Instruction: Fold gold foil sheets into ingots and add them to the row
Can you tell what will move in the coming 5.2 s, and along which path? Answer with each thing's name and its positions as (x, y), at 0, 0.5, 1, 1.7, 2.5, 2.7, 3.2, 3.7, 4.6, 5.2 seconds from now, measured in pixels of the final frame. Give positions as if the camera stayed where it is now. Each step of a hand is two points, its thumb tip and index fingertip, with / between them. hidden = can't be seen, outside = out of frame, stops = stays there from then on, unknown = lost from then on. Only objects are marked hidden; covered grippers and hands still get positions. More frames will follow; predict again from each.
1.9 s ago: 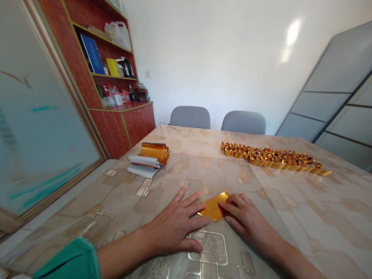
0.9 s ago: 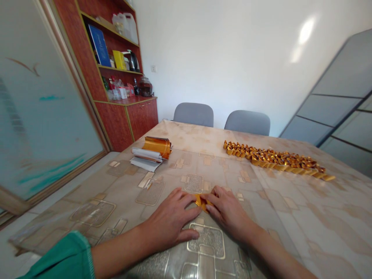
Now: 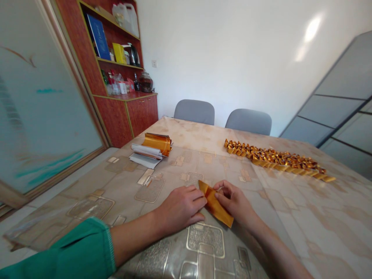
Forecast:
gold foil sheet: (214, 204) (216, 195) (210, 190) (212, 209) (203, 209) (201, 211) (201, 209) (201, 209) (205, 207) (203, 208)
left hand: (206, 216)/(204, 207) (203, 188)/(202, 190) (202, 188)/(204, 186) (205, 193)/(209, 196) (190, 216)/(191, 214) (193, 225)/(190, 219) (191, 213)/(187, 214) (190, 210)/(186, 212) (194, 228)/(204, 220) (191, 226)/(200, 221)
right hand: (213, 195)/(215, 194) (229, 185)/(222, 184) (218, 202)/(211, 203) (218, 202)/(216, 183) (211, 219)/(210, 219) (208, 220)/(210, 221) (209, 214)/(211, 220) (208, 213)/(209, 219) (208, 215)/(206, 215) (207, 215)/(197, 208)

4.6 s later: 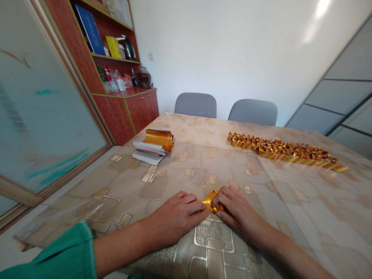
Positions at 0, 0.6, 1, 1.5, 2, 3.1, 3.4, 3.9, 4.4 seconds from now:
gold foil sheet: (211, 201) (209, 203) (208, 205) (213, 202) (215, 203) (221, 199) (220, 205) (217, 212) (214, 207)
left hand: (201, 223)/(210, 215) (198, 221)/(206, 216) (198, 223)/(208, 218) (210, 206)/(211, 198) (210, 205)/(214, 195) (215, 195)/(214, 199) (218, 203)/(214, 206) (208, 230)/(214, 222) (202, 224)/(207, 221)
right hand: (214, 210)/(213, 210) (214, 210)/(203, 203) (214, 212)/(205, 200) (221, 192)/(217, 194) (220, 193)/(217, 193) (224, 202)/(225, 206) (225, 211)/(228, 219) (225, 223)/(221, 226) (218, 201)/(222, 207)

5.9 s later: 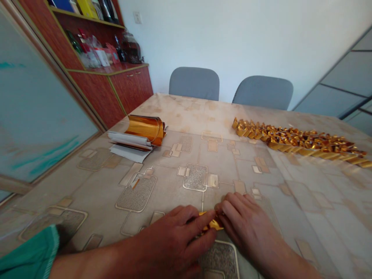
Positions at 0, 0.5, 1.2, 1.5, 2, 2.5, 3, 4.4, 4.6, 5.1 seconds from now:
gold foil sheet: (213, 222) (212, 220) (212, 221) (213, 216) (215, 220) (219, 210) (227, 207) (211, 192) (206, 184) (201, 176)
left hand: (203, 267)/(219, 237) (194, 268)/(220, 238) (200, 259)/(210, 241) (212, 215)/(208, 208) (214, 221)/(210, 213) (213, 215)/(216, 214) (216, 204)/(215, 211) (213, 189)/(207, 181) (208, 181)/(202, 176) (203, 176)/(195, 163)
right hand: (218, 215)/(221, 222) (216, 218)/(220, 217) (220, 211)/(220, 218) (221, 209)/(218, 211) (222, 210)/(223, 217) (224, 211)/(225, 212) (241, 203)/(240, 208) (221, 199)/(216, 199) (226, 193)/(221, 205) (229, 189)/(224, 196)

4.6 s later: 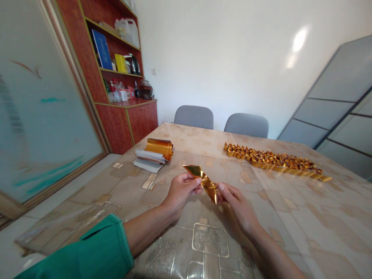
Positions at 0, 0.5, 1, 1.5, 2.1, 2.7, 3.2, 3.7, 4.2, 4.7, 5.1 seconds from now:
gold foil sheet: (205, 182) (201, 178) (207, 194) (205, 192) (204, 193) (207, 183) (209, 184) (206, 186) (207, 183) stops
left hand: (205, 179)/(201, 179) (202, 177)/(197, 170) (208, 188)/(206, 183) (206, 189)/(204, 186) (209, 192)/(208, 190) (210, 187)/(214, 188) (214, 190)/(217, 193) (211, 188)/(211, 189) (213, 190)/(214, 190) (211, 188)/(212, 183) (211, 188)/(209, 184)
right hand: (216, 185)/(214, 197) (218, 184)/(216, 192) (215, 200)/(206, 198) (217, 203)/(205, 201) (210, 207)/(202, 202) (215, 190)/(217, 199) (212, 192)/(216, 198) (211, 191)/(213, 195) (210, 192)/(214, 199) (208, 192)/(205, 191) (207, 192)/(211, 199)

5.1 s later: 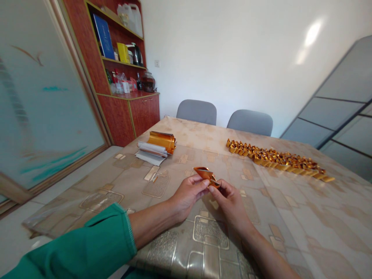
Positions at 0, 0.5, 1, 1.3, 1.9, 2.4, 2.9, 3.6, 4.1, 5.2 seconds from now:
gold foil sheet: (208, 176) (208, 175) (208, 177) (209, 178) (211, 175) (215, 179) (206, 180) (209, 188) (209, 192) (210, 181)
left hand: (213, 182)/(212, 179) (213, 182)/(210, 176) (212, 184)/(202, 178) (211, 184)/(197, 182) (210, 182)/(208, 180) (211, 185)/(214, 186) (204, 176)/(202, 176) (208, 184)/(201, 182) (209, 188)/(201, 185) (213, 186)/(205, 184)
right hand: (209, 187)/(212, 194) (214, 185)/(215, 195) (207, 189)/(208, 192) (208, 192)/(206, 192) (212, 185)/(214, 193) (213, 186)/(217, 194) (221, 184)/(217, 173) (215, 198)/(205, 192) (212, 201)/(201, 195) (212, 185)/(213, 187)

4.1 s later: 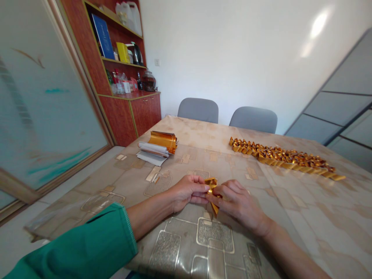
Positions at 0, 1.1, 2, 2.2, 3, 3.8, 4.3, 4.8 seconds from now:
gold foil sheet: (212, 193) (213, 181) (215, 182) (215, 183) (216, 184) (216, 186) (215, 182) (215, 182)
left hand: (212, 189)/(204, 185) (217, 186)/(208, 184) (218, 182)/(213, 184) (219, 184)/(214, 185) (219, 184)/(213, 183) (219, 184)/(210, 186) (218, 184)/(209, 185) (218, 182)/(207, 184)
right hand: (216, 202)/(204, 196) (216, 186)/(217, 188) (217, 181)/(220, 188) (216, 183)/(221, 188) (216, 184)/(219, 188) (218, 185)/(218, 191) (216, 184)/(224, 187) (218, 185)/(221, 188)

